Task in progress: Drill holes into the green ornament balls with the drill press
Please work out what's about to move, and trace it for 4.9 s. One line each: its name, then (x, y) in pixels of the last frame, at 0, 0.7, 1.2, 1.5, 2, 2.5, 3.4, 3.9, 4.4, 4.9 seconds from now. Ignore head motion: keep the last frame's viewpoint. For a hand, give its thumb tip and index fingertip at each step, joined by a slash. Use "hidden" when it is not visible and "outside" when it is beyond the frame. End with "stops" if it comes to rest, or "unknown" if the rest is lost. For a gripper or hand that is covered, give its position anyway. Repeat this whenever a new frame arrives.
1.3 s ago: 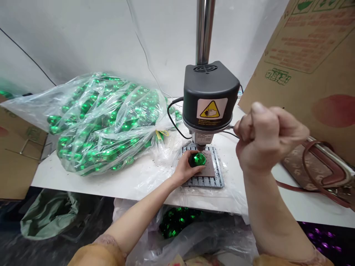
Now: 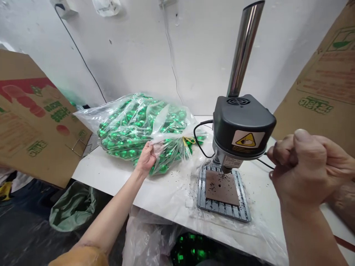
green ornament ball: hidden hidden hidden hidden (186, 151) (190, 155) (216, 174) (221, 178) (224, 181) (224, 181)
left hand: (154, 139)/(151, 143) (147, 147)/(145, 147) unknown
right hand: (293, 135)/(296, 163) (292, 134)/(297, 165) (291, 137)/(300, 166) (294, 137)/(297, 167) (296, 136)/(294, 165) (296, 137)/(297, 166) (304, 137)/(300, 165) (306, 139)/(299, 165) (306, 138)/(299, 166) (297, 153)/(305, 183)

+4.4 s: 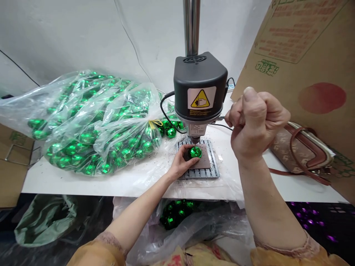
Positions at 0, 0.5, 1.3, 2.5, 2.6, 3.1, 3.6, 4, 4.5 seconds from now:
green ornament ball: (171, 132) (171, 132) (171, 132) (172, 131) (172, 132) (187, 146) (194, 153) stops
left hand: (200, 158)/(194, 147) (200, 158)/(193, 147) (199, 158)/(193, 147) (174, 137)/(178, 132) (176, 136)/(176, 130) (188, 148)/(186, 139) (198, 159)/(192, 146) stops
right hand: (249, 91)/(245, 122) (243, 108)/(249, 136) (234, 134)/(245, 151) (246, 86)/(246, 120) (247, 87)/(245, 120) (248, 86)/(244, 120) (248, 88)/(246, 119) (247, 92)/(247, 124) (239, 124)/(247, 145)

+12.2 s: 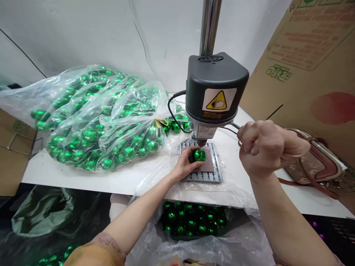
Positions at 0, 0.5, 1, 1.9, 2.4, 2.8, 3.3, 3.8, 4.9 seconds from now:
drill press lever: (236, 126) (235, 128) (235, 131) (237, 121) (239, 120) (239, 121) (241, 121) (240, 118) (236, 127)
green ornament ball: (176, 128) (176, 128) (176, 128) (176, 128) (175, 135) (192, 154) (198, 153) (198, 152) (200, 155)
left hand: (204, 163)/(199, 148) (204, 163)/(199, 148) (204, 163)/(199, 148) (178, 142)/(182, 139) (177, 133)/(176, 129) (193, 154)/(190, 144) (200, 155)/(195, 146) (200, 156)/(195, 146) (204, 161)/(198, 149)
right hand: (262, 127)/(260, 154) (249, 141)/(259, 161) (239, 147)/(250, 164) (268, 88)/(260, 126) (268, 88)/(260, 126) (271, 88)/(261, 125) (273, 86)/(263, 125) (271, 71)/(257, 113) (255, 130)/(259, 155)

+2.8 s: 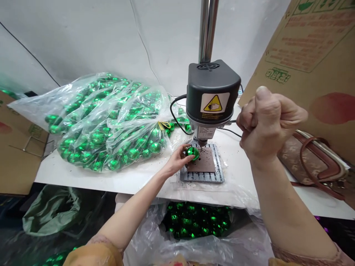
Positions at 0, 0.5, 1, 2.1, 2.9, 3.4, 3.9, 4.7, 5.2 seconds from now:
green ornament ball: (192, 154) (199, 153) (199, 152) (201, 155) (199, 161) hidden hidden hidden hidden
green ornament ball: hidden hidden hidden hidden hidden hidden (181, 128) (195, 150) (199, 155)
left hand: (195, 154)/(192, 145) (201, 156)/(197, 146) (202, 156)/(196, 147) (205, 162)/(200, 150) (205, 170)/(198, 159) (180, 140)/(184, 137) (186, 129)/(184, 125) (199, 155)/(195, 143) (204, 162)/(199, 148)
right hand: (259, 91)/(253, 124) (261, 90)/(255, 124) (258, 77)/(250, 113) (249, 129)/(255, 152) (254, 93)/(252, 124) (259, 87)/(251, 122) (262, 89)/(255, 124) stops

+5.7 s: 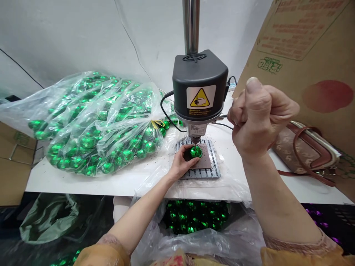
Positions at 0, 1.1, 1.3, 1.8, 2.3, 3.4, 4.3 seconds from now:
drill press lever: (225, 116) (224, 125) (224, 125) (224, 115) (223, 115) (226, 116) (224, 123)
green ornament ball: hidden hidden hidden hidden (168, 128) (195, 153) (196, 152)
left hand: (200, 158)/(194, 146) (200, 159)/(194, 147) (200, 159)/(194, 147) (195, 208)/(194, 191) (175, 132)/(175, 128) (199, 160)/(195, 146) (200, 158)/(194, 147)
right hand: (250, 83)/(247, 122) (234, 139)/(248, 156) (233, 137)/(244, 156) (246, 77)/(243, 113) (248, 77)/(244, 113) (256, 87)/(241, 116) (242, 129)/(249, 150)

